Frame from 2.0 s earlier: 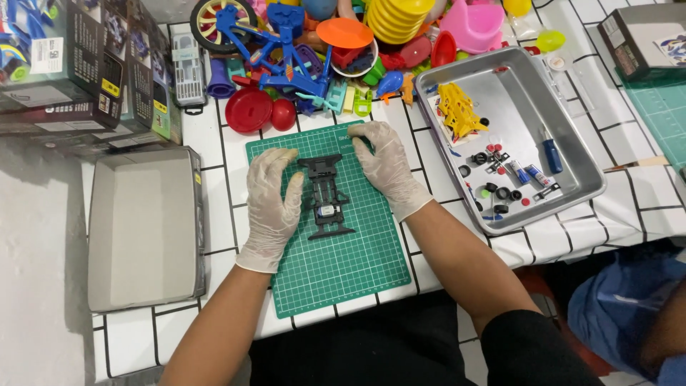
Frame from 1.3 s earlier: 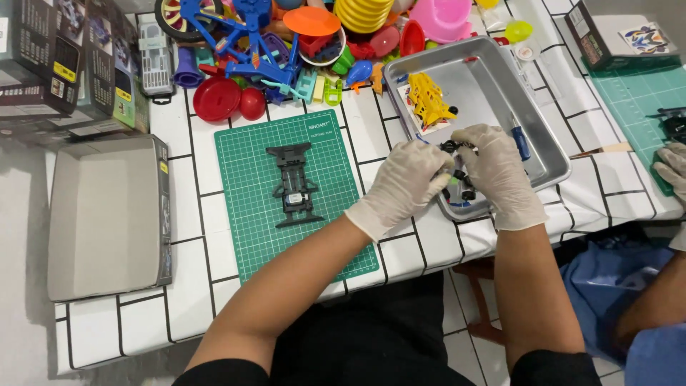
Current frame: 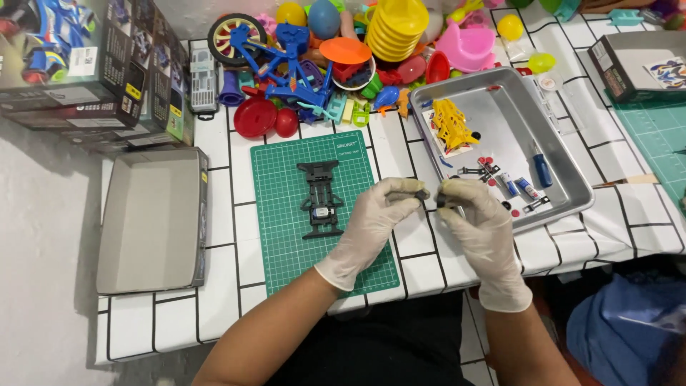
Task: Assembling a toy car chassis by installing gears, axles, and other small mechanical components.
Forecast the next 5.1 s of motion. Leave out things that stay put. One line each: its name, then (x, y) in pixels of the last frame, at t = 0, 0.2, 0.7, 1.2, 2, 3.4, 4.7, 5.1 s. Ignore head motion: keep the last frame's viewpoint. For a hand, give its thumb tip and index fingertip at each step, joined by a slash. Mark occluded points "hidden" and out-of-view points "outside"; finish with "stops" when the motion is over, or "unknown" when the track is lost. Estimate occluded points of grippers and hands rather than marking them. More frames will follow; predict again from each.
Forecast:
black rubber tire: (422, 194) (398, 203) (392, 217) (392, 224) (387, 241) (386, 249) (369, 210) (351, 183)
black wheel hub: (442, 200) (411, 211) (396, 219) (393, 227) (387, 243) (386, 248) (369, 210) (351, 183)
left hand: (422, 202)/(418, 181) (401, 211)/(396, 194) (393, 219)/(388, 209) (395, 224)/(391, 218) (392, 261)/(383, 230) (388, 260)/(378, 220) (326, 215)/(319, 196) (307, 211)/(306, 201)
right hand: (433, 212)/(444, 186) (403, 223)/(413, 200) (389, 230)/(401, 208) (387, 234)/(398, 215) (390, 253)/(393, 227) (385, 257)/(389, 240) (367, 214)/(366, 201) (349, 191)/(345, 174)

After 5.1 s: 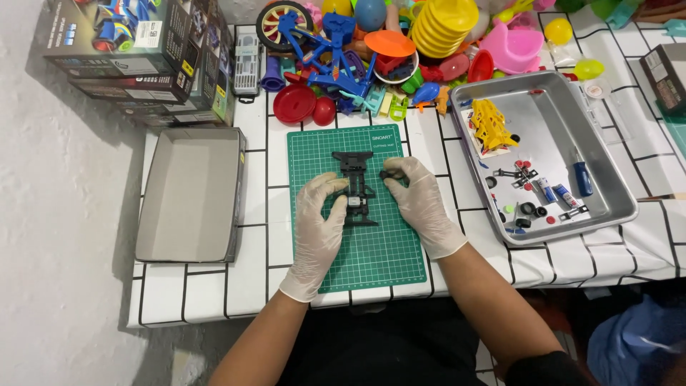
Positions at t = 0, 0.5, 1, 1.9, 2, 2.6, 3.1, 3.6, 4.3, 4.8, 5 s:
black rubber tire: (527, 208) (527, 208) (527, 208) (546, 207) (546, 207) (539, 193) (481, 182) (489, 189) (523, 186) (463, 189) (467, 186)
black wheel hub: (502, 217) (502, 217) (502, 217) hidden hidden (515, 170) (470, 176) (473, 189) (456, 184) stops
left hand: (345, 196)/(345, 186) (393, 196)/(390, 188) (488, 188)/(491, 177) (511, 203)/(511, 207) (507, 200)/(508, 207) (516, 160)/(520, 150) (470, 164)/(468, 153) (475, 173)/(475, 163) (455, 172)/(458, 166) (454, 173)/(447, 164) (461, 185)/(450, 172)
right hand: (383, 182)/(382, 164) (401, 197)/(399, 180) (537, 204)/(535, 193) (526, 210)/(529, 201) (525, 211)/(528, 201) (527, 194)/(541, 183) (470, 183)/(482, 164) (480, 190)/(487, 177) (509, 191)/(515, 177) (458, 188)/(465, 184) (462, 187)/(470, 183)

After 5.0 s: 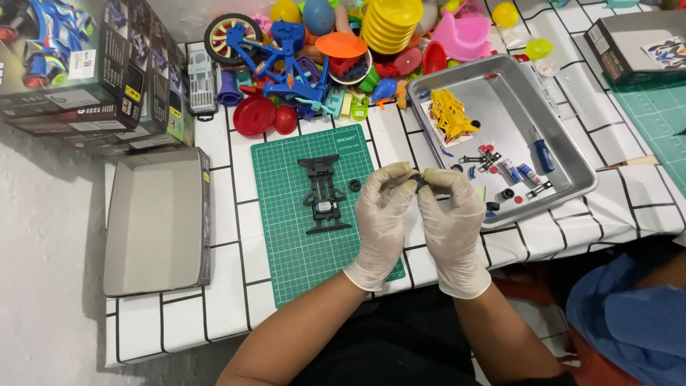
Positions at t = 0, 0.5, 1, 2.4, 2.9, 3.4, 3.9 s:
black rubber tire: (419, 183) (415, 189) (414, 201) (412, 227) (405, 225) (393, 218) (388, 217)
black wheel hub: (416, 179) (413, 189) (413, 200) (412, 226) (405, 225) (393, 218) (388, 217)
left hand: (416, 182)/(405, 170) (416, 198)/(401, 185) (411, 206)/(396, 196) (410, 235)/(393, 205) (409, 235)/(395, 186) (394, 222)/(380, 181) (383, 215)/(369, 181)
right hand: (420, 183)/(427, 179) (415, 197)/(425, 184) (413, 212)/(422, 188) (416, 237)/(417, 218) (408, 233)/(408, 216) (394, 221)/(396, 206) (390, 218)/(389, 208)

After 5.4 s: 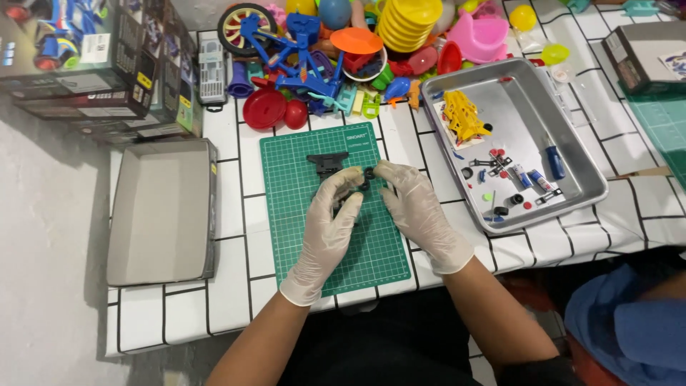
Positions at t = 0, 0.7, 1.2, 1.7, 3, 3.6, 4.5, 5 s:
black rubber tire: (501, 211) hidden hidden (470, 188) (445, 207) (441, 223) (422, 210) (404, 211)
black wheel hub: (516, 199) (523, 198) (515, 198) (502, 198) (454, 210) (447, 226) (425, 210) (405, 211)
left hand: (363, 192)/(359, 172) (505, 210)/(502, 200) (501, 201)/(502, 204) (476, 193)/(468, 179) (440, 214)/(443, 201) (443, 234)/(441, 210) (418, 212)/(421, 198) (405, 214)/(406, 203)
right hand: (381, 190)/(373, 170) (524, 203)/(523, 189) (515, 201)/(517, 190) (483, 208)/(490, 186) (440, 219)/(450, 191) (431, 236)/(443, 210) (427, 223)/(436, 197) (406, 216)/(414, 209)

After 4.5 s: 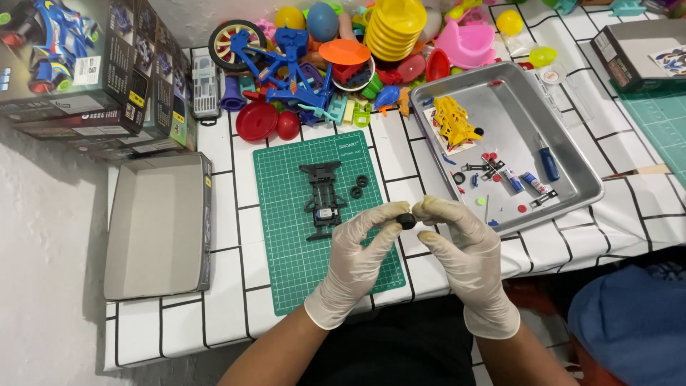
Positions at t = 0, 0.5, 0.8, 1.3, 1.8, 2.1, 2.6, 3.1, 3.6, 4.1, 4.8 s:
black rubber tire: (406, 221) (391, 221) (383, 219) (354, 173) (349, 180) stops
black wheel hub: (406, 221) (391, 221) (383, 219) (354, 173) (349, 180) stops
black wheel hub: (478, 131) (478, 131) (478, 131) (478, 131) (478, 131) (478, 131) (478, 131) (478, 131) (478, 131) (481, 134) (511, 137)
left hand: (402, 223)/(404, 208) (391, 224)/(391, 214) (374, 225)/(374, 202) (339, 217)/(329, 194) (355, 227)/(336, 181) (342, 224)/(329, 181) (332, 196)/(314, 162) (312, 188)/(304, 168) (378, 184)/(376, 166) (467, 187)/(462, 177) (460, 179)/(463, 168)
right hand: (413, 233)/(421, 207) (394, 226)/(401, 219) (382, 224)/(387, 213) (356, 181)/(353, 169) (350, 199)/(344, 169) (350, 200)/(343, 170) (348, 182)/(346, 171) (353, 183)/(350, 173) (423, 152)/(411, 135) (486, 138)/(477, 122) (509, 144)/(510, 129)

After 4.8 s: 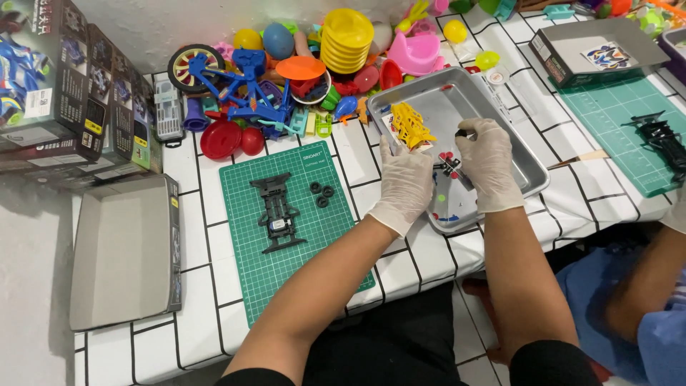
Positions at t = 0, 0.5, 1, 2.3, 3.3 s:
black rubber tire: hidden (329, 152) (278, 165) (288, 174) (290, 175)
black wheel hub: (462, 134) (362, 158) (291, 169) (295, 175) (298, 173)
left hand: (417, 176)/(419, 166) (336, 159)/(335, 139) (280, 164)/(280, 156) (292, 181)/(285, 165) (291, 179)/(285, 161)
right hand: (461, 141)/(461, 127) (351, 170)/(357, 148) (280, 178)/(285, 161) (294, 182)/(292, 159) (302, 177)/(301, 156)

